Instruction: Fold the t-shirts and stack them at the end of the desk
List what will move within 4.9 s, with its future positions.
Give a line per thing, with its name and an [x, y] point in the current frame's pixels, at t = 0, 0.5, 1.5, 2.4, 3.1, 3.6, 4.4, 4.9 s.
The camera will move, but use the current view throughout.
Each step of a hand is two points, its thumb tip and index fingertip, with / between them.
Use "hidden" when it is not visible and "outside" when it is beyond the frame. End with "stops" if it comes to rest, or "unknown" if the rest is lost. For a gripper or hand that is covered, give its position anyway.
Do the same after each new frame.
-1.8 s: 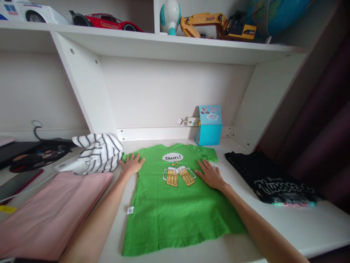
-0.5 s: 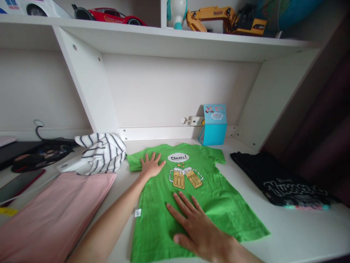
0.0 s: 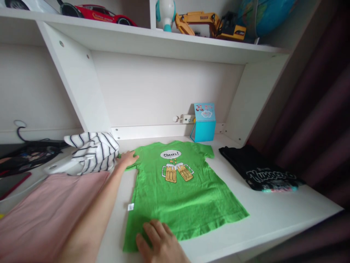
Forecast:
green t-shirt with beer mug print: [176, 186] [175, 188] [189, 184] [188, 184] [187, 188] [187, 189] [187, 189] [182, 192]
left hand: [141, 155]/[139, 152] [131, 158]/[129, 157] [169, 137]/[165, 133] [157, 147]/[157, 144] [172, 158]/[169, 152] unknown
right hand: outside/[142, 236] [123, 247]/[119, 236] [187, 219]/[185, 219] [162, 241]/[162, 213] [213, 156]/[215, 155] [209, 152]/[211, 154] [189, 141]/[190, 137] [199, 182]/[197, 174]

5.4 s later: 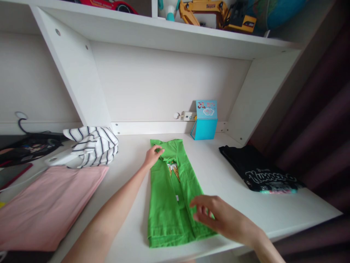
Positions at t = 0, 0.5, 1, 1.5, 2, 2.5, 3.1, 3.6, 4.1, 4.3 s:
green t-shirt with beer mug print: [176, 187] [175, 183] [176, 181] [170, 181] [176, 183] [175, 185] [176, 195] [173, 175] stops
left hand: [163, 150]/[163, 148] [164, 153]/[164, 147] [167, 155]/[165, 149] [166, 155]/[165, 148] [167, 154]/[161, 147] [167, 154]/[162, 147] outside/[184, 247] [161, 159]/[158, 159] [160, 158]/[157, 155] [160, 159]/[157, 155]
right hand: [196, 210]/[189, 207] [186, 171]/[182, 169] [167, 144]/[169, 141] [152, 141]/[154, 138] [177, 142]/[180, 138] [206, 247]/[194, 207] outside/[200, 238] [186, 156]/[187, 158] stops

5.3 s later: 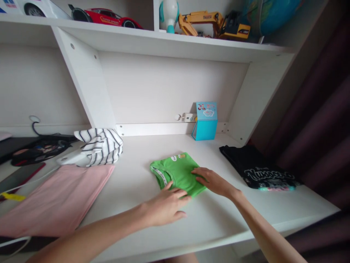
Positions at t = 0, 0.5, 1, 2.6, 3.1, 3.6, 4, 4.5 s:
green t-shirt with beer mug print: [179, 174] [188, 179] [186, 174] hidden [254, 165] stops
white t-shirt with black stripes: [102, 146] [102, 146] [102, 146] [102, 146] [103, 147] [138, 145] [179, 169] [159, 151]
left hand: [186, 211]/[192, 198] [173, 178]/[169, 164] [168, 178]/[167, 170] [232, 184]/[227, 167] [106, 148]/[100, 138] [167, 110]/[165, 112] [165, 126]/[164, 125] [133, 78]/[134, 84]
right hand: [197, 177]/[191, 173] [193, 167]/[193, 158] [203, 172]/[205, 173] unknown

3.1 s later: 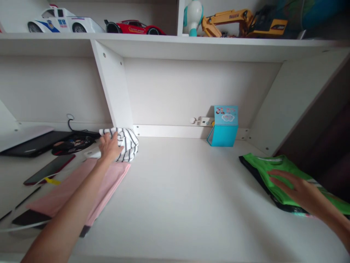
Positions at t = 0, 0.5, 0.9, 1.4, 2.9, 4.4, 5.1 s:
white t-shirt with black stripes: [122, 144] [155, 146] [197, 176] [177, 155] [180, 195] [192, 126] [187, 184]
left hand: [125, 145]/[121, 136] [187, 113]/[185, 115] [185, 129]/[184, 127] [158, 81]/[157, 86] [223, 212]/[230, 194] [136, 121]/[138, 117] [176, 167]/[174, 157]
right hand: [269, 179]/[265, 175] [184, 158]/[188, 140] [235, 139]/[229, 136] [240, 156]/[234, 149] [224, 209]/[221, 191] [292, 129]/[288, 122] [214, 180]/[212, 173]

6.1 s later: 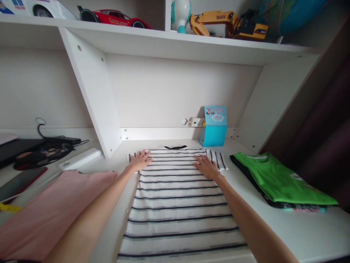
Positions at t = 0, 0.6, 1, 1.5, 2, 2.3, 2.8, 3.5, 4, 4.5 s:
white t-shirt with black stripes: [180, 194] [180, 194] [183, 199] [192, 201] [200, 199] [197, 196] [197, 199] [197, 198] [188, 202] [190, 202]
left hand: [152, 158]/[149, 152] [144, 160]/[143, 154] [137, 160]/[136, 157] [140, 145]/[139, 145] [172, 144]/[172, 144] [165, 151]/[165, 147] [173, 164]/[172, 157] [175, 167]/[176, 160] [173, 167]/[174, 161] [176, 155]/[173, 159]
right hand: [194, 163]/[196, 156] [145, 228]/[148, 195] outside [164, 260]/[155, 252] [193, 258]/[185, 254] [180, 247]/[176, 226] [208, 182]/[204, 175] unknown

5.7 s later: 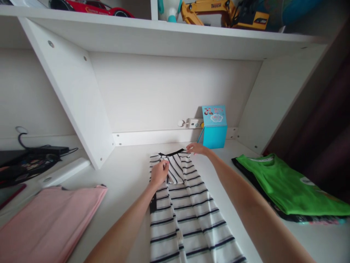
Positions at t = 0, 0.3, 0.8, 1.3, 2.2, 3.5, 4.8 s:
white t-shirt with black stripes: [183, 201] [183, 201] [183, 203] [183, 214] [188, 231] [185, 185] [192, 216]
left hand: [167, 164]/[170, 164] [167, 165]/[170, 164] [169, 166]/[167, 160] [171, 166]/[167, 159] outside [164, 163]/[162, 160] [177, 182]/[184, 178]
right hand: [185, 150]/[185, 149] [184, 149]/[184, 148] [176, 161]/[176, 154] [196, 222]/[190, 195] outside [201, 157]/[202, 156] outside

